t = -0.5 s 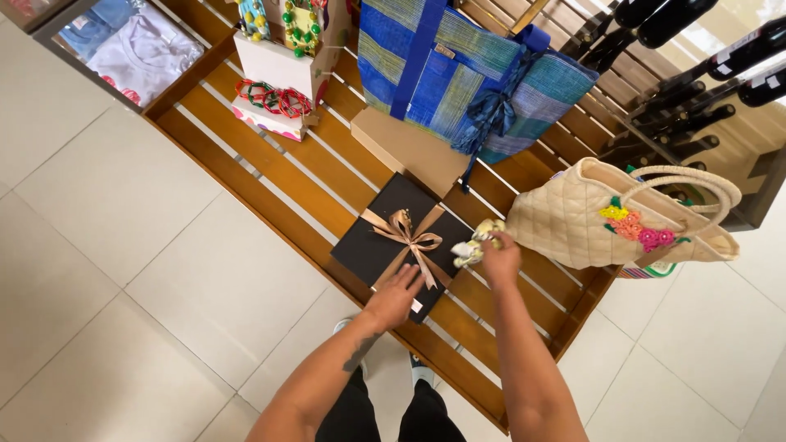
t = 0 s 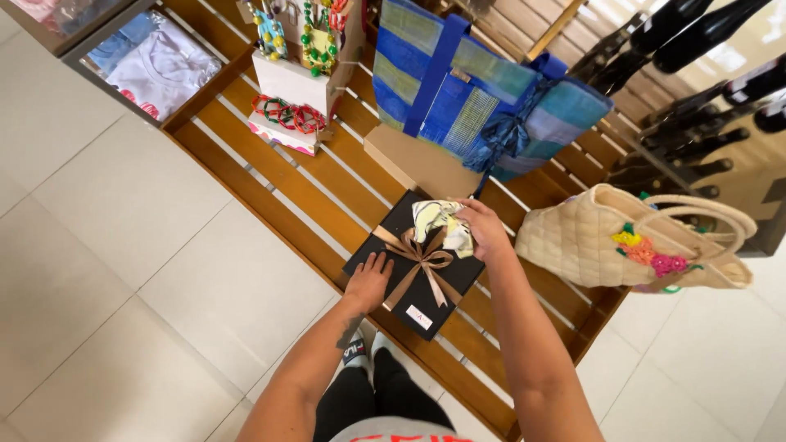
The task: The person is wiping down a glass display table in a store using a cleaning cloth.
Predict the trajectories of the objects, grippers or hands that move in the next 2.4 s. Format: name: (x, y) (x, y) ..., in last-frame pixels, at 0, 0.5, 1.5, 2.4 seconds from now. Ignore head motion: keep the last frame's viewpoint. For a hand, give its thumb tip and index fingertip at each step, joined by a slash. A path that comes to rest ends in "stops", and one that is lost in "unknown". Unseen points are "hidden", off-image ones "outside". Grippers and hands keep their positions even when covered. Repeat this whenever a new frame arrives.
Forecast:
yellow patterned cleaning cloth: (441, 225) (418, 211) (490, 249) (459, 202)
left hand: (376, 286)/(390, 259) (370, 285)/(377, 258) (384, 270)/(381, 252) (390, 251)/(383, 230)
right hand: (459, 212)/(455, 202) (426, 212)/(428, 199) (489, 252)/(493, 239) (455, 211)/(460, 199)

